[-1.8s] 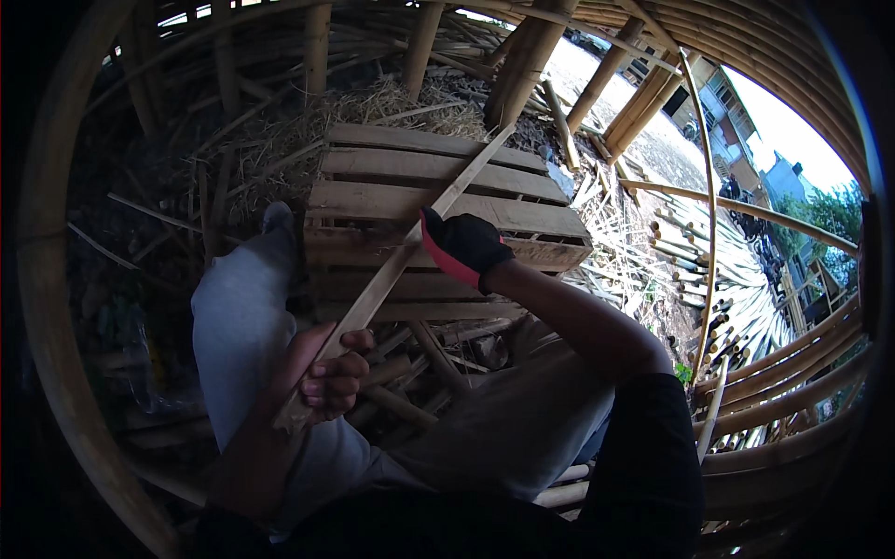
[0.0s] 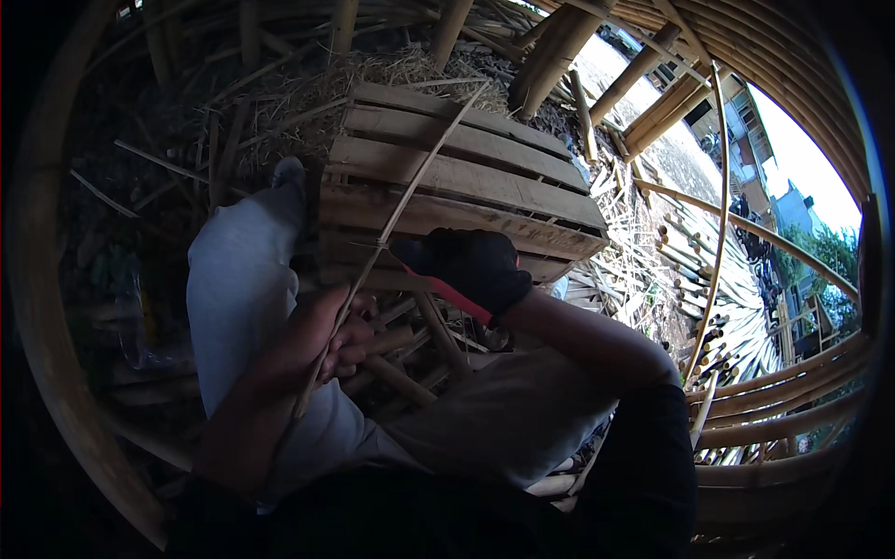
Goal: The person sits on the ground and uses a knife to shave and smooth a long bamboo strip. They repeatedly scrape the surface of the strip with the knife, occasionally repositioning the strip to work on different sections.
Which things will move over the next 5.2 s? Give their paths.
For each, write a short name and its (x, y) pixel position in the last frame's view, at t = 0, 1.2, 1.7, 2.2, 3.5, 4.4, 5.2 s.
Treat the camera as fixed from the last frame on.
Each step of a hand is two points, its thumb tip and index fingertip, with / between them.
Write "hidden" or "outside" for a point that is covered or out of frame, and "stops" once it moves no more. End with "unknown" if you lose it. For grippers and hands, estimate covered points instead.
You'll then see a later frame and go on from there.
long bamboo strip: (385, 239) (414, 242) (403, 240) (394, 231) (436, 224) (438, 231) (425, 227)
small knife: (397, 250) (410, 276) (419, 243) (405, 252) (454, 183) (447, 204) (438, 197)
left hand: (354, 283)/(363, 315) (378, 296)/(387, 331) (369, 286)/(373, 314) (362, 283)/(369, 313) (316, 161)/(304, 165) (284, 193)/(272, 199) (278, 172)/(270, 182)
right hand: (426, 264)/(409, 246) (421, 248)/(423, 230) (420, 227)/(417, 211) (409, 239)/(399, 211) (452, 228)/(423, 203) (439, 218)/(427, 227) (430, 215)/(417, 215)

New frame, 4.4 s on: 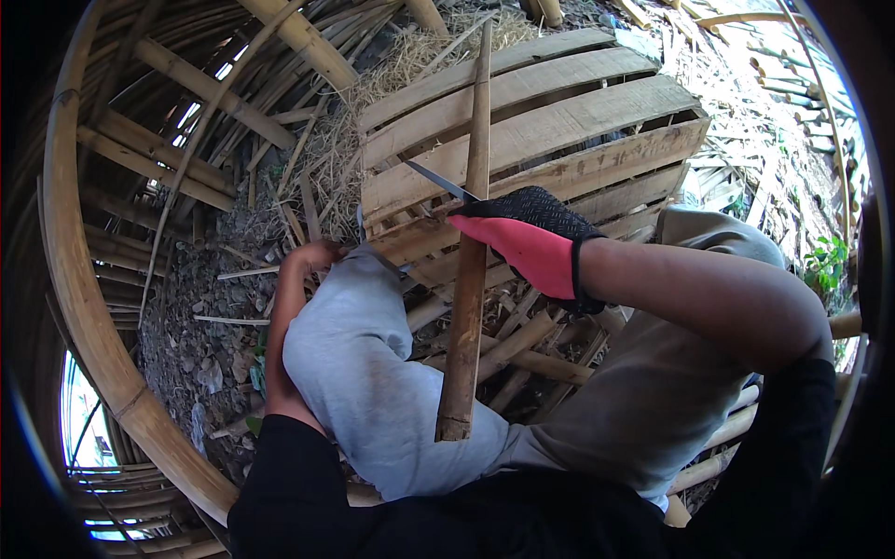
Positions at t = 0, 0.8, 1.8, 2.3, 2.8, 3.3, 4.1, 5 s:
long bamboo strip: (474, 231) (454, 238) (446, 225) (456, 228) (419, 237) (435, 243) (428, 267) (416, 282)
small knife: (466, 196) (448, 198) (446, 171) (448, 247) (427, 284) (436, 275) (442, 219) (423, 258)
left hand: (351, 250)/(347, 258) (332, 238)/(335, 247) (267, 170)/(265, 207) (432, 300)/(459, 309) (407, 316)/(433, 339) (423, 324)/(432, 352) (421, 340)/(422, 370) (417, 349)/(405, 375)
right hand: (459, 222)/(465, 228) (444, 229)/(444, 225) (429, 197)/(449, 220) (437, 269)/(448, 271) (443, 306)/(437, 282) (441, 303)/(458, 271) (445, 232)/(455, 215) (411, 234)/(437, 229)

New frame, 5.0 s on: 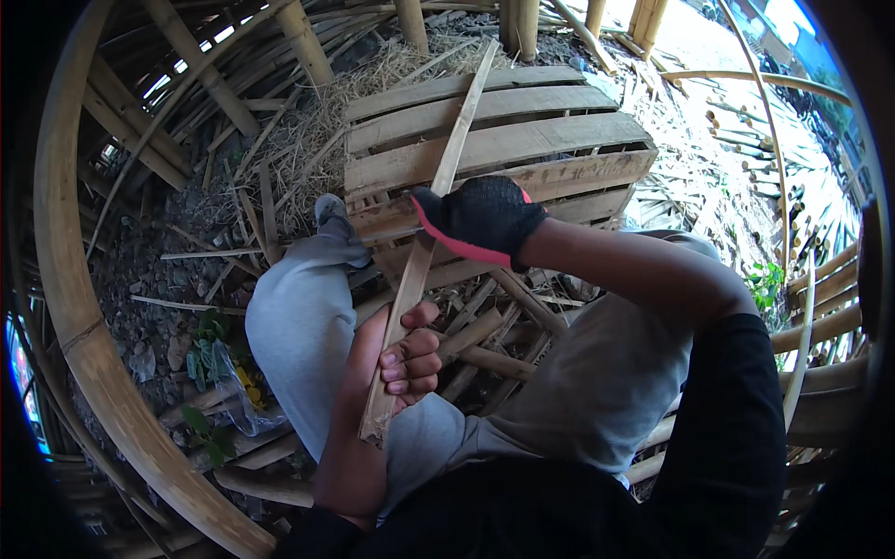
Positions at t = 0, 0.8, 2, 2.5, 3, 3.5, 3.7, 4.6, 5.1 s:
long bamboo strip: (425, 238) (436, 243) (430, 206) (410, 210) (416, 214) (419, 163) (432, 163) (429, 161) (427, 195)
small knife: (422, 228) (433, 225) (403, 223) (412, 237) (433, 215) (438, 191) (445, 177) (508, 194) (470, 185)
left hand: (413, 303)/(402, 324) (417, 303)/(418, 326) (399, 298)/(392, 313) (383, 295)/(379, 311) (388, 290)/(386, 308) (378, 231)/(376, 250) (383, 236)/(387, 260) (363, 275)/(396, 256) (374, 259)/(434, 277)
right hand: (420, 201)/(435, 207) (431, 197)/(464, 214) (403, 217)/(431, 224) (412, 241)/(441, 235) (448, 215)/(428, 187) (468, 184)/(435, 158) (469, 179)/(458, 169) (513, 208)/(530, 214) (484, 199)/(482, 198)

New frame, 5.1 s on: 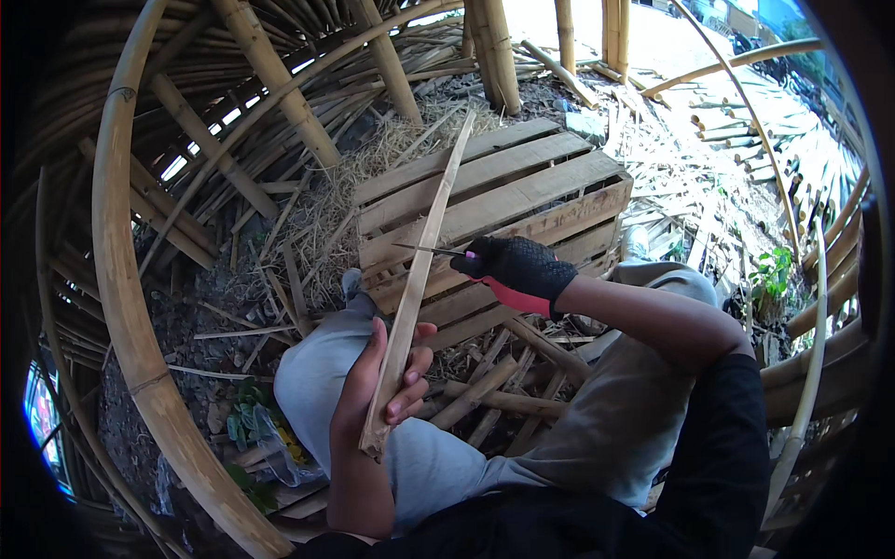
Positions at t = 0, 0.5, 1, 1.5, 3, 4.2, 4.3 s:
long bamboo strip: (420, 268) (425, 284) (462, 282) stops
small knife: (459, 253) (454, 174) (509, 181) (496, 221) (470, 241) (436, 306) (431, 307)
left hand: (385, 322)/(434, 331) (416, 337)/(430, 356) (431, 342)/(439, 362) (437, 357)/(440, 368) (432, 359)/(433, 363) stops
right hand: (470, 263)/(472, 261) (465, 185)/(468, 202) (523, 190)/(521, 201) (495, 218)/(522, 239) (464, 255)/(491, 268) (450, 312)/(459, 310) (450, 312)/(458, 308)

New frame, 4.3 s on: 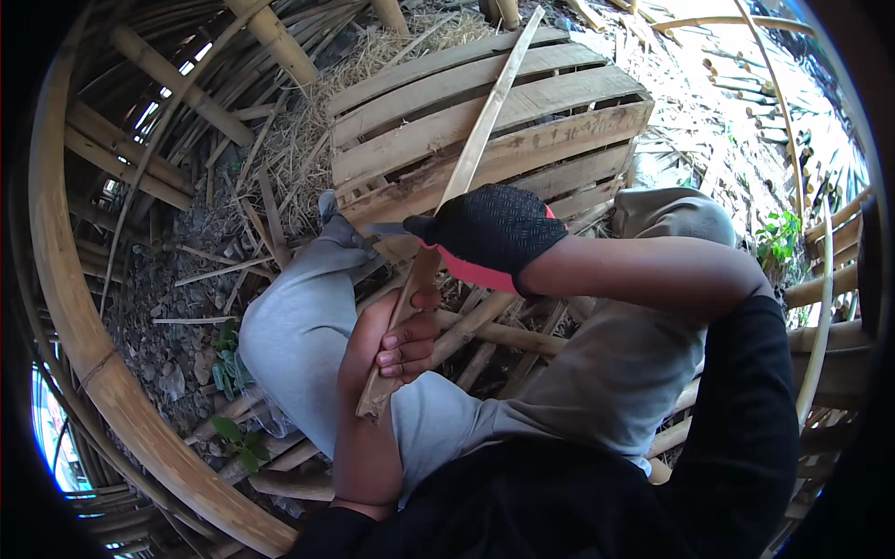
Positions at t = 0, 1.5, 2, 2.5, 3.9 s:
long bamboo strip: (450, 203) (439, 215) (442, 207) (442, 204) (407, 207)
small knife: (411, 228) (447, 241) (457, 218) (453, 219) (429, 225)
left hand: (413, 287)/(416, 300) (410, 295)/(411, 309) (409, 290)/(409, 301) (414, 293)/(413, 306) (387, 290)/(383, 305)
right hand: (435, 233)/(445, 227) (463, 232)/(469, 212) (463, 224)/(462, 210) (460, 212)/(461, 200) (441, 214)/(450, 194)

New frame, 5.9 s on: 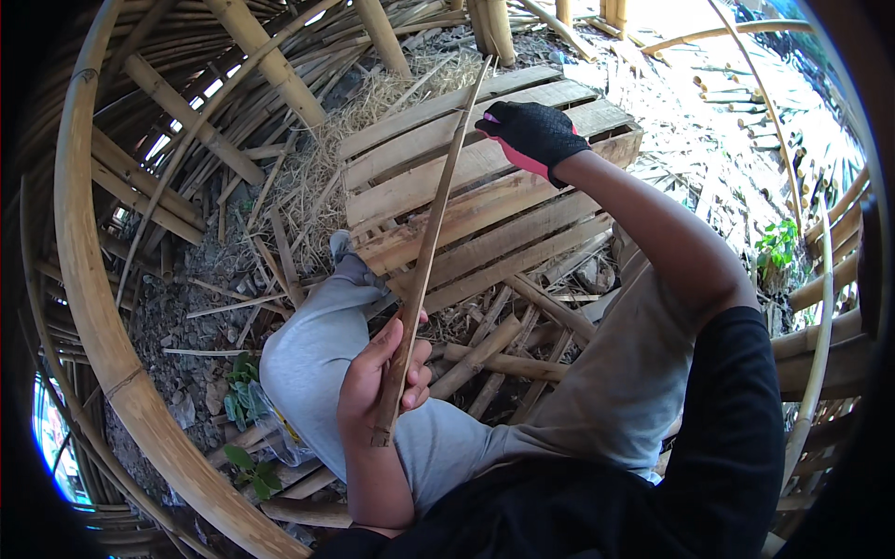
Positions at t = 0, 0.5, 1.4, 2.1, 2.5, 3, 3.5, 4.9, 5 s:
long bamboo strip: (432, 235) (448, 233) (472, 246) (465, 244) (458, 239) (456, 245) (445, 248) (447, 277) (449, 275)
small knife: (485, 117) (475, 172) (499, 191) (487, 201) (475, 285) (495, 177) (461, 181) (465, 245) (458, 219)
left hand: (391, 323)/(421, 320) (417, 320)/(439, 330) (450, 320)/(473, 344) (448, 323)/(473, 345) (449, 323)/(467, 355) (444, 325)/(464, 349) (421, 322)/(437, 348) (433, 316)/(449, 339) (437, 317)/(455, 339)
right hand: (484, 131)/(493, 126) (488, 190)/(491, 194) (492, 189)/(505, 191) (474, 187)/(515, 222) (478, 238)/(486, 228) (490, 168)/(510, 184) (450, 187)/(462, 211) (476, 261)/(464, 252) (477, 244)/(468, 237)

